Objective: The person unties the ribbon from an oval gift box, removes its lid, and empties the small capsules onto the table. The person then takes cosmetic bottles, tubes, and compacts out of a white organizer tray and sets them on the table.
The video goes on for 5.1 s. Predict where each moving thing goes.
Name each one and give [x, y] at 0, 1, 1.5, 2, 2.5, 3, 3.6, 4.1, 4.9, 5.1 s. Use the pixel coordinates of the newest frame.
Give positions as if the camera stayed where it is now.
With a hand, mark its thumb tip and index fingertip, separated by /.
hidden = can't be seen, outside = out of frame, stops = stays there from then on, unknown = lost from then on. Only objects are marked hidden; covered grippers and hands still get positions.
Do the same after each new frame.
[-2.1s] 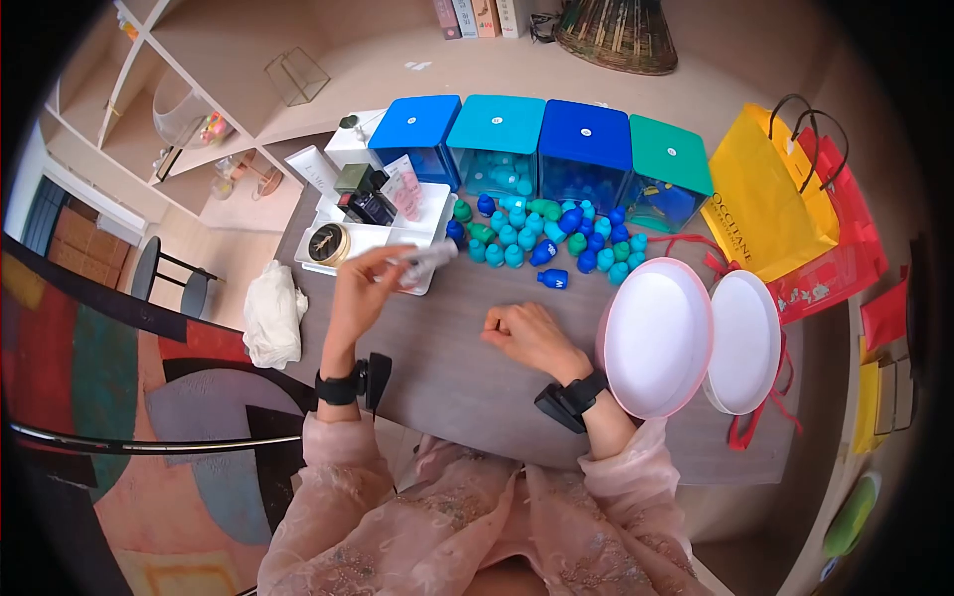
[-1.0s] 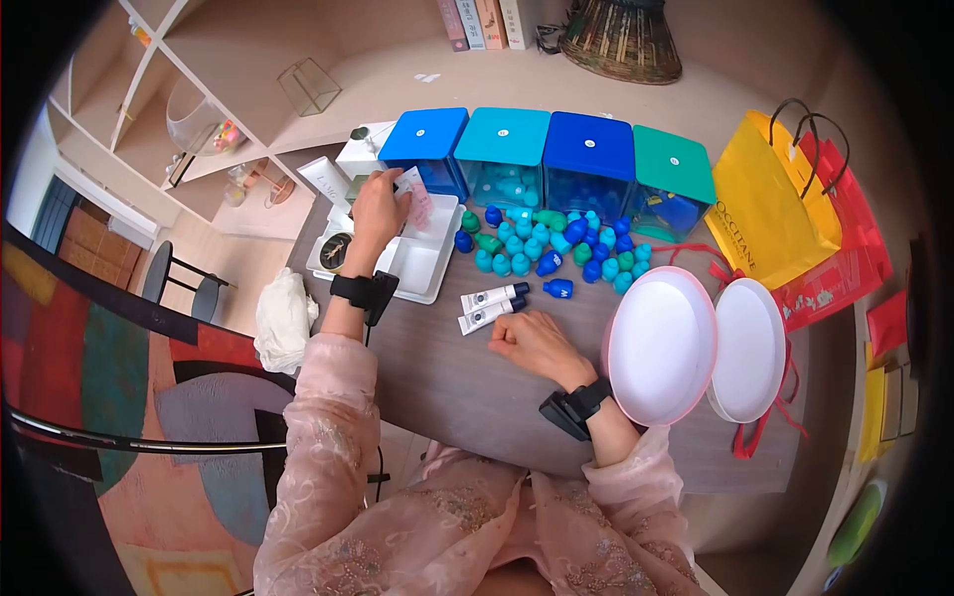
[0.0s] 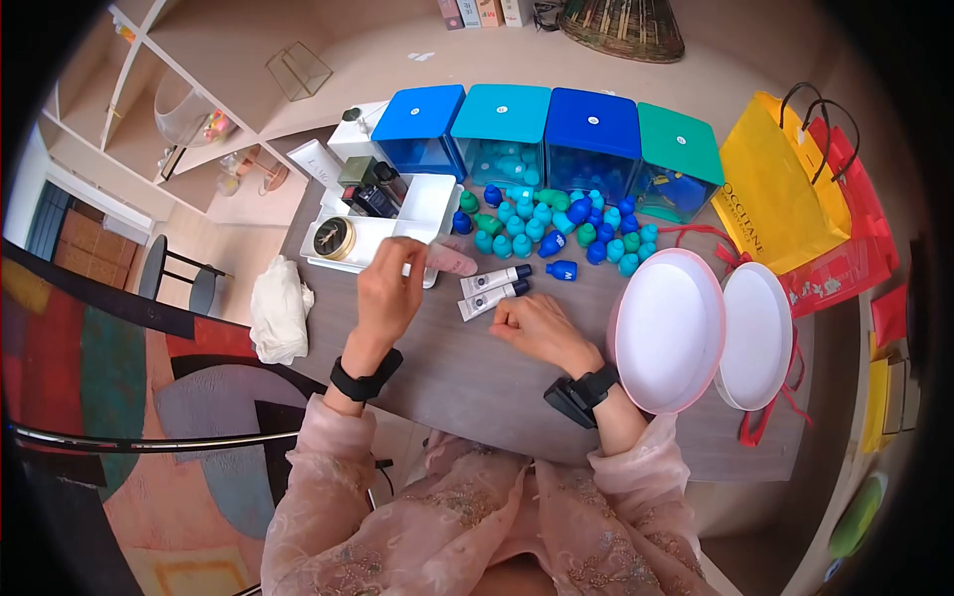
pair of pink patterned tubes: [446, 261] [458, 287] stops
dark brown bottle with black cap: [389, 179] [389, 179] [391, 177] [454, 187] [595, 267] stops
bunch of small black cosmetics: [373, 200] [373, 200] [373, 200] [373, 200] [373, 200] [375, 201] [377, 202] [464, 178] [513, 202] [497, 210]
left hand: [422, 254]/[421, 248] [405, 222]/[389, 205] [384, 190]/[390, 162] [444, 202]/[442, 171] [589, 285]/[595, 251] [433, 190]/[412, 168] [380, 204]/[361, 192] [456, 199]/[450, 173] [481, 227]/[492, 207] [468, 235]/[477, 209]

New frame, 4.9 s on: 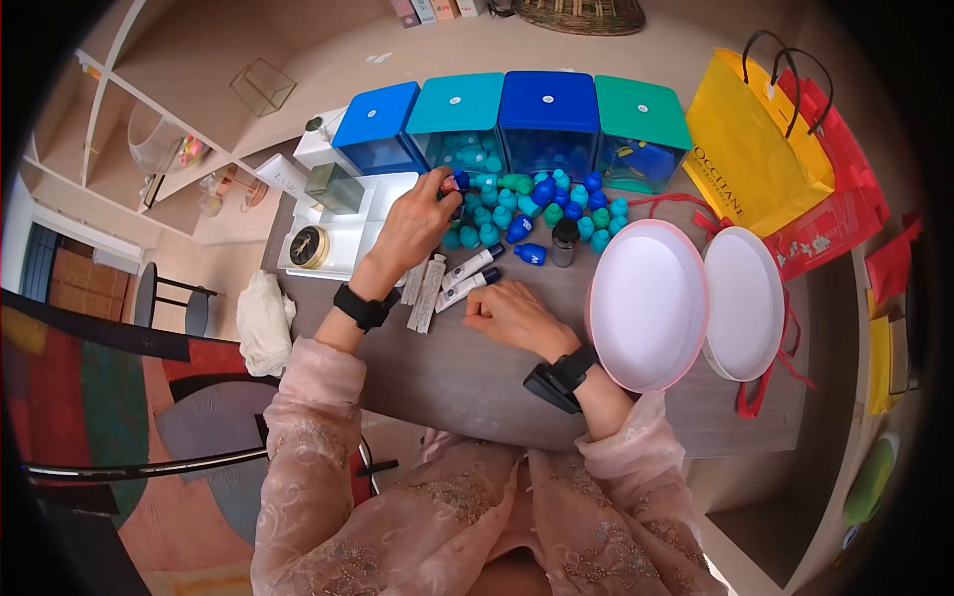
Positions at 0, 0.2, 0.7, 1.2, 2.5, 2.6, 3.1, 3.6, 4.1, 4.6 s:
bunch of small black cosmetics: [452, 191] [438, 201] [418, 221] stops
green rectangular box: [334, 188] [334, 188] [334, 188] [347, 176] [522, 252] [525, 251] [518, 238] stops
left hand: [443, 220]/[452, 199] [433, 229]/[438, 202] [345, 183]/[323, 164] [351, 183]/[328, 156] [508, 238]/[507, 201] [511, 234]/[510, 203] [510, 229]/[503, 194] [478, 211]/[467, 182] [293, 177]/[272, 179] [308, 176]/[282, 184]

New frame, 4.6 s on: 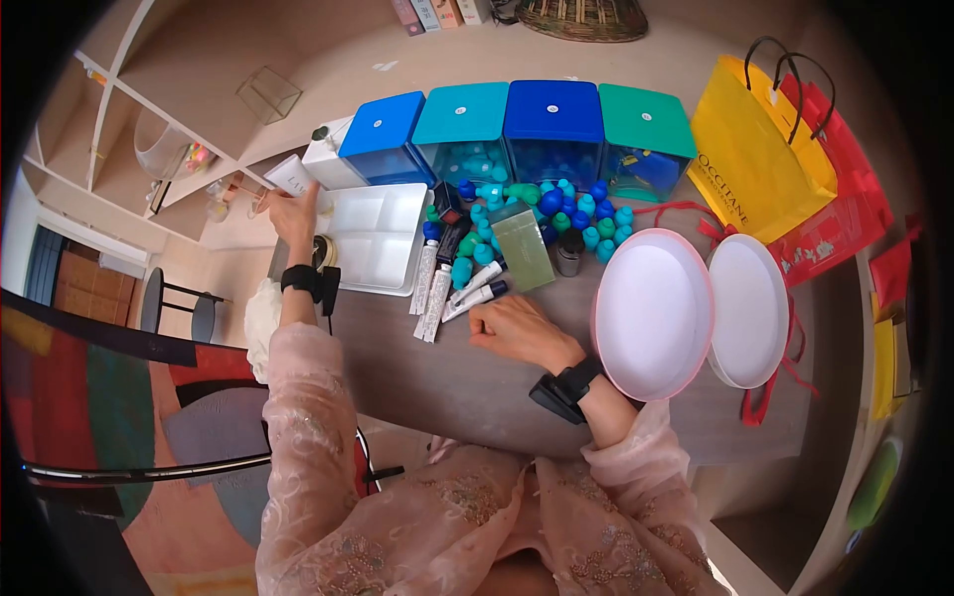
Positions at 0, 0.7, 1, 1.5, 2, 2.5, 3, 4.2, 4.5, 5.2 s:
large white tube with gold cap: [295, 180] [514, 168] [489, 179] stops
round black and gold compact: [324, 252] [324, 252] [324, 252] [316, 256] [317, 252] [444, 262] [482, 326] [521, 334] stops
left hand: [316, 185]/[289, 192] [499, 191]/[496, 157] [465, 186]/[451, 162] [323, 249]/[295, 251] [330, 249]/[299, 247] [458, 287]/[429, 229] [484, 355]/[480, 293] [513, 300]/[506, 268] [471, 259]/[467, 274] [452, 259]/[442, 280]
right hand: [477, 336]/[485, 330] [474, 338]/[482, 328] [475, 339]/[484, 331] [472, 337]/[481, 328] [474, 336]/[482, 327] [476, 337]/[484, 330] [526, 355]/[538, 346] [546, 415]/[554, 401] [552, 416]/[559, 401] [554, 404]/[566, 400]

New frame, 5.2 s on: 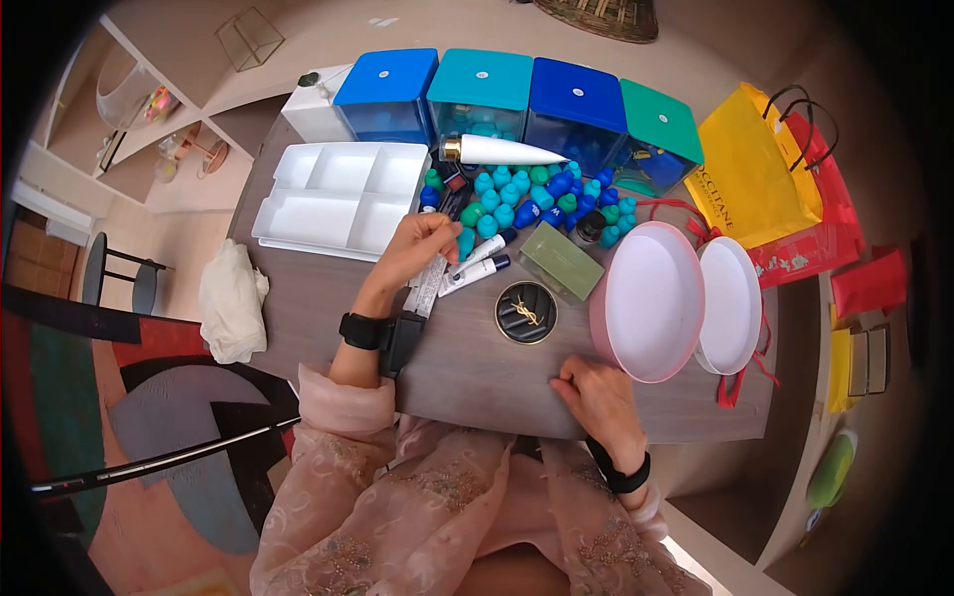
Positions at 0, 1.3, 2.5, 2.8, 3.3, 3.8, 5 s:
right hand: [560, 385]/[574, 381] [636, 446]/[631, 458] [617, 492]/[620, 493] [613, 496]/[616, 496] [609, 502]/[611, 501] [607, 505]/[610, 502] [689, 407]/[692, 363]

